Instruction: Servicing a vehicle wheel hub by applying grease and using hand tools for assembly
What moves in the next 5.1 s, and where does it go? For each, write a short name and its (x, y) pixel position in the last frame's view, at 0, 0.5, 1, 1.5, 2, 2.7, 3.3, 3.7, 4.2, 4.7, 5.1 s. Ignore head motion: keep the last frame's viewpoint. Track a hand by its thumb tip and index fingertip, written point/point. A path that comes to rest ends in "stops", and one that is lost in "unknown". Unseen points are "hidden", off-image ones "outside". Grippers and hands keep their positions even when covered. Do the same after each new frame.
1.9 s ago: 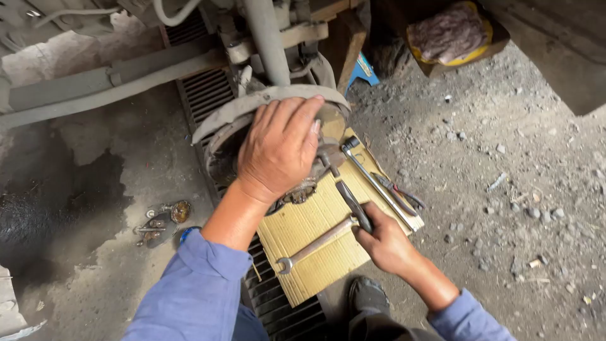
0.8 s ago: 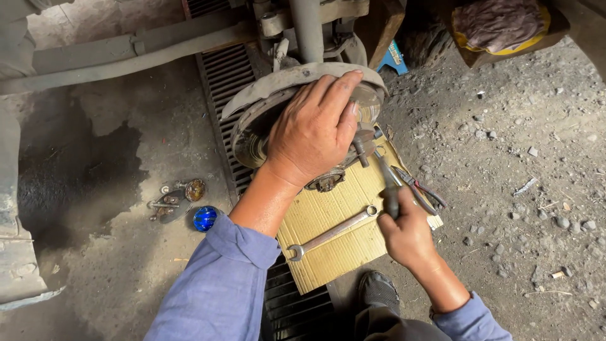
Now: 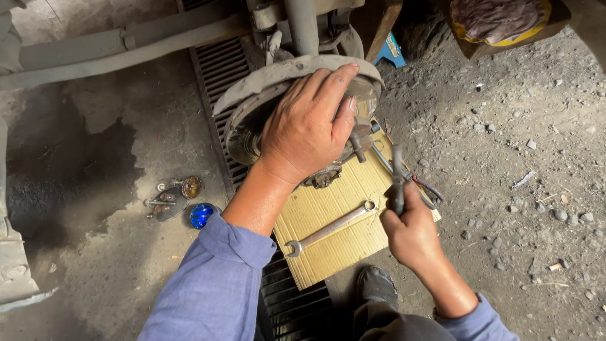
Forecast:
yellow-handled pliers: (399, 195) (388, 200) (409, 190) (390, 201) (374, 206) (373, 216) (372, 220) (401, 199) (371, 214) (397, 208) (384, 223)
right hand: (389, 213)/(391, 204) (381, 220)/(383, 212) (396, 208)/(396, 197) (389, 222)/(381, 206) (379, 230)/(383, 221) (374, 236)/(360, 192) (378, 241)/(361, 190) (392, 216)/(407, 164) (378, 243)/(357, 185) (389, 229)/(385, 180) (382, 247)/(360, 188)

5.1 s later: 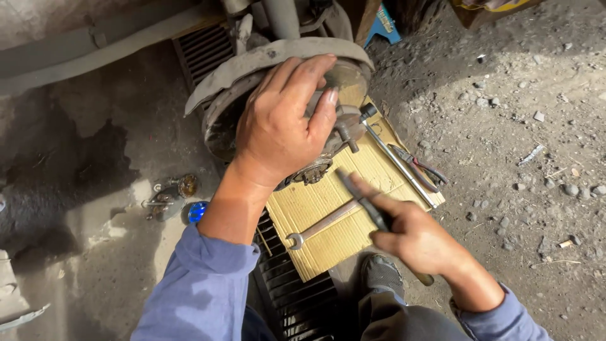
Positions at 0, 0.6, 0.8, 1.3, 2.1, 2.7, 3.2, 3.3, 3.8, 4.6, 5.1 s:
yellow-handled pliers: (377, 217) (392, 246) (374, 211) (452, 122) (411, 119) (419, 122) (418, 177) (399, 203) (369, 299) (366, 289) (373, 272)
left hand: (329, 92)/(331, 60) (362, 266)/(356, 254) (364, 245)/(360, 237) (315, 104)/(303, 82) (296, 91)/(301, 69) (295, 91)/(303, 72) (262, 167)/(263, 151) (264, 213)/(268, 210) (307, 205)/(308, 188) (309, 194)/(314, 192) (311, 186)/(313, 185)
right hand: (377, 242)/(350, 181) (414, 213)/(374, 233) (398, 233)/(393, 176) (461, 97)/(476, 77) (406, 108)/(416, 84) (421, 113)/(431, 91) (414, 166)/(426, 142) (385, 205)/(390, 179) (363, 308)/(349, 289) (352, 287)/(347, 276) (356, 270)/(352, 257)

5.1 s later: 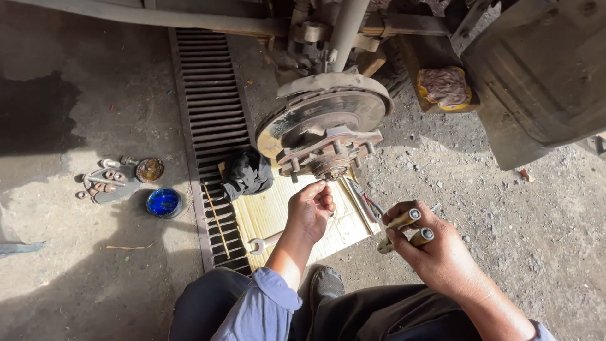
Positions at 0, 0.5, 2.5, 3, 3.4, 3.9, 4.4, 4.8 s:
yellow-handled pliers: (402, 234) (407, 212) hidden hidden hidden (368, 224) (411, 204) (405, 202)
brake disc and wheel hub: (322, 133) (322, 133) (322, 133) (322, 133) (322, 133) (325, 115) (322, 127) (309, 126)
left hand: (323, 183)/(324, 183) (351, 189)/(372, 208) (376, 122)/(365, 100) (370, 124)/(358, 106) (372, 125)/(361, 106) (384, 108)/(377, 94) (352, 124)/(355, 125) (286, 171)/(270, 155)
right hand: (389, 233)/(386, 224) (401, 211)/(409, 192) unknown

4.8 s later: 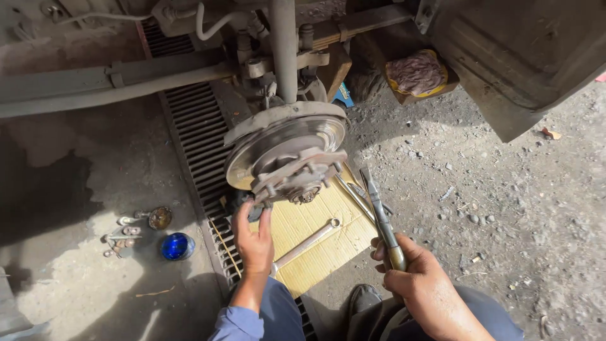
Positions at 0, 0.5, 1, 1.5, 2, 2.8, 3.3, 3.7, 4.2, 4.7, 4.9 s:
yellow-handled pliers: (384, 225) (360, 245) (348, 241) (340, 236) (342, 230) (345, 231) (360, 236) (351, 233) (342, 235) (364, 237) (370, 235)
left hand: (270, 213)/(253, 201) (305, 156)/(296, 140) (251, 177)/(254, 170) (275, 171)/(269, 162) (285, 158)/(280, 148) (270, 167)/(268, 151) stops
right hand: (388, 284)/(377, 260) (377, 285)/(366, 258) (362, 277)/(353, 248) (356, 273)/(342, 255) (357, 261)/(346, 248) (351, 270)/(338, 252) (366, 284)/(349, 244) (361, 270)/(340, 232) (338, 260)/(339, 259) (356, 273)/(353, 259) (363, 263)/(381, 221)

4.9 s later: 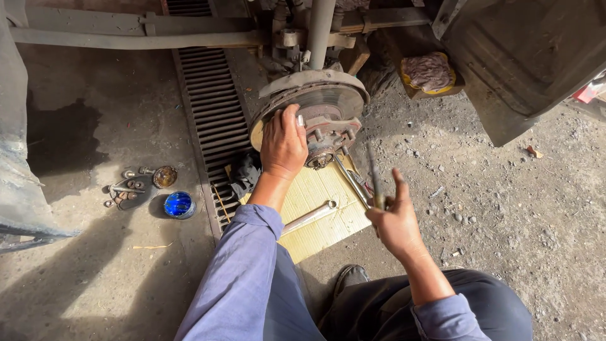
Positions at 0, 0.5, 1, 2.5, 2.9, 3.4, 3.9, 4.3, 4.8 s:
yellow-handled pliers: (377, 191) (352, 196) (368, 190) (293, 203) (287, 208) (289, 205) (310, 214) (342, 213) (368, 199)
right hand: (369, 214)/(387, 182) (357, 219)/(361, 186) (357, 219)/(370, 180) (275, 231)/(279, 217) (270, 230)/(274, 216) (268, 229)/(273, 216) (301, 249)/(306, 236) (354, 239)/(351, 226) (386, 216)/(381, 208)

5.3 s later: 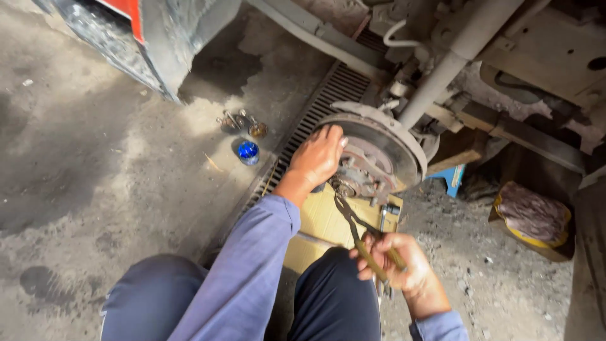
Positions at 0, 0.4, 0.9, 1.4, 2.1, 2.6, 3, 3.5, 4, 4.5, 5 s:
yellow-handled pliers: (360, 233) (321, 245) (340, 235) (355, 227) (334, 240) (342, 227) (343, 227) (338, 224) (344, 219) (350, 237) (348, 242)
left hand: (343, 147)/(338, 143) (359, 159)/(339, 151) (358, 155)/(346, 149) stops
right hand: (377, 256)/(361, 255) (328, 266)/(339, 242) (336, 248)/(346, 238) (352, 242)/(360, 230) (334, 248)/(342, 236) (335, 246)/(345, 235) (337, 235)/(345, 226) (337, 234)/(347, 224) (338, 232)/(348, 222) (346, 251)/(358, 242) (342, 242)/(354, 239)

